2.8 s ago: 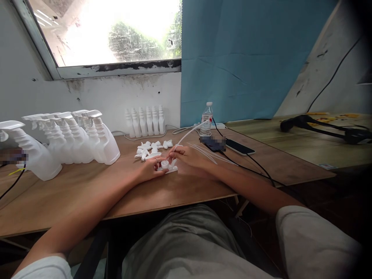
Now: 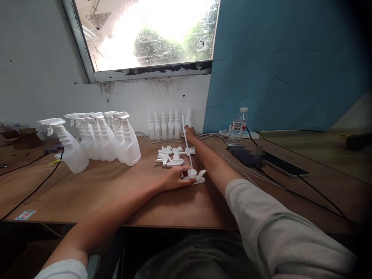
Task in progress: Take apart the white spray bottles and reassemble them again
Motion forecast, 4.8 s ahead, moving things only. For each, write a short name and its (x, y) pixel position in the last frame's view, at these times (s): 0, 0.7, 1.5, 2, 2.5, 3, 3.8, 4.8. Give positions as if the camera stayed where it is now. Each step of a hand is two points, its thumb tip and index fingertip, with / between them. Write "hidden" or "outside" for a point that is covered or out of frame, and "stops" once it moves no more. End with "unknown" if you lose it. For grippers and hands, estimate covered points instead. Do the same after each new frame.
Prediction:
white trigger spray head: (195, 176) (174, 136) hidden hidden (128, 77) (190, 105) (199, 116) (198, 115)
white plastic bottle body: (189, 126) (202, 141) (207, 159) (207, 157) (207, 157) (207, 158) (200, 162) (214, 170)
thin white dip tube: (187, 143) (198, 106) hidden hidden (167, 102) (193, 122) hidden hidden
left hand: (196, 182)/(195, 177) (179, 140)/(177, 133) unknown
right hand: (182, 134)/(184, 130) (205, 150)/(205, 141) (218, 165)/(208, 154) (218, 165)/(207, 154) (218, 165)/(208, 155) (217, 166)/(206, 154) (207, 170)/(195, 158) (193, 136)/(186, 133)

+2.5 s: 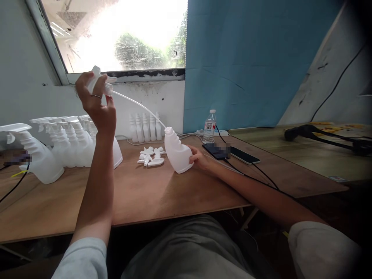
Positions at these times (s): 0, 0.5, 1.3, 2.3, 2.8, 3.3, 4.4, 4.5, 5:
white trigger spray head: (100, 83) (159, 109) (168, 118) (168, 117) (170, 119) stops
white plastic bottle body: (177, 153) (177, 154) (170, 157) (171, 160) (169, 161) (167, 163) stops
thin white dip tube: (141, 105) (163, 123) hidden hidden hidden hidden hidden hidden hidden
left hand: (109, 96)/(110, 78) (156, 119)/(169, 108) (165, 117)/(172, 112) (165, 117)/(169, 112) (166, 118)/(172, 114) (166, 119)/(172, 115) stops
right hand: (191, 160)/(183, 152) (190, 161)/(181, 152) (182, 165)/(172, 155) (165, 135)/(160, 133) (164, 131)/(160, 137) (165, 130)/(160, 138) (164, 130)/(159, 137) (167, 130)/(160, 135) (179, 122)/(159, 135)

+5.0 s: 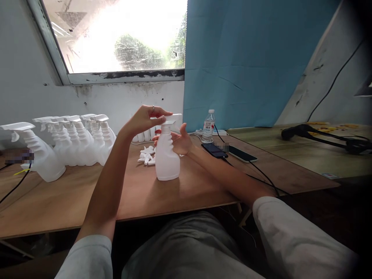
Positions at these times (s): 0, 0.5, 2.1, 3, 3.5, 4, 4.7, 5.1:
white trigger spray head: (169, 120) (170, 121) (25, 132) (34, 129) stops
white plastic bottle body: (167, 160) (168, 160) (57, 166) (63, 160) stops
white trigger spray head: hidden hidden (157, 161) (157, 161) (159, 160) (168, 163) stops
small white gasket ring: hidden hidden hidden hidden (180, 151) (171, 156) (169, 163) hidden
left hand: (166, 121)/(171, 116) (167, 120)/(171, 116) (67, 176)/(48, 180) (86, 159)/(78, 157) (159, 158)/(158, 155) (168, 167)/(166, 158) (168, 168)/(168, 162) (169, 168)/(169, 162)
right hand: (179, 121)/(159, 133) (175, 126)/(159, 134) (153, 201)/(142, 176) (166, 171)/(166, 172) (183, 156)/(181, 157) (173, 156)/(172, 157) (172, 164)/(170, 164) (172, 164)/(170, 164)

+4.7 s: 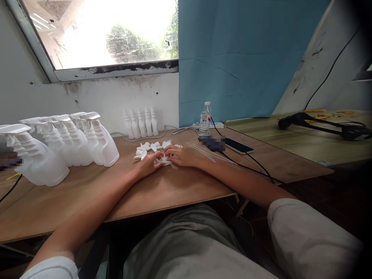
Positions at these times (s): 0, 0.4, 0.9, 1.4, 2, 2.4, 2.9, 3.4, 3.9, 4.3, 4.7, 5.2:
thin white dip tube: hidden hidden hidden hidden hidden (184, 131) (186, 139) (180, 127) (181, 127) (179, 126) (177, 126) (168, 127)
right hand: (168, 159)/(166, 159) (167, 159)/(165, 160) (164, 160)/(160, 157) (191, 144)/(192, 146) (199, 146)/(201, 144) (183, 129)/(186, 126) (176, 156)/(177, 157) (167, 152)/(169, 151) (166, 155)/(168, 153) (165, 155)/(167, 153) stops

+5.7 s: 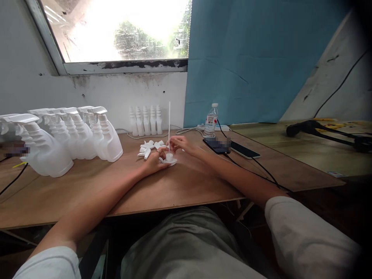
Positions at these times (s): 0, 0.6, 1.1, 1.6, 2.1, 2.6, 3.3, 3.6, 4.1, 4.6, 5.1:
white trigger spray head: (169, 159) (166, 158) (163, 156) (148, 134) (121, 89) (117, 78) (158, 103) (161, 106) (163, 111) (160, 110) (163, 111)
white plastic bottle body: (159, 122) (159, 122) (160, 118) (174, 126) (180, 152) (183, 153) (172, 152) (169, 152) (166, 153) (163, 150) (164, 150)
thin white dip tube: (169, 126) (162, 129) (156, 133) (147, 102) (158, 104) (155, 100) (165, 114) hidden hidden hidden hidden
left hand: (169, 165)/(168, 151) (168, 162)/(165, 153) (166, 160)/(162, 151) (152, 136)/(147, 129) (125, 93)/(124, 84) (119, 80)/(120, 74) (156, 106)/(162, 95) (161, 111)/(173, 102) (152, 113)/(169, 110) (158, 105)/(165, 103) (162, 109)/(165, 107)

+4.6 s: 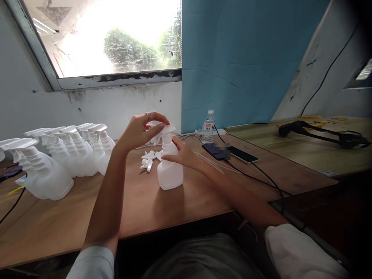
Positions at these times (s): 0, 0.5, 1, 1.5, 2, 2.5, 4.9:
left hand: (162, 126)/(169, 123) (165, 129)/(168, 125) (169, 128)/(170, 127) (167, 129)/(168, 128) (165, 130)/(166, 130) (164, 129)/(164, 117) unknown
right hand: (162, 157)/(167, 146) (172, 139)/(160, 143) (171, 139)/(164, 146) (166, 140)/(164, 147) (167, 140)/(165, 142) (168, 140)/(166, 140) (191, 157)/(189, 159)

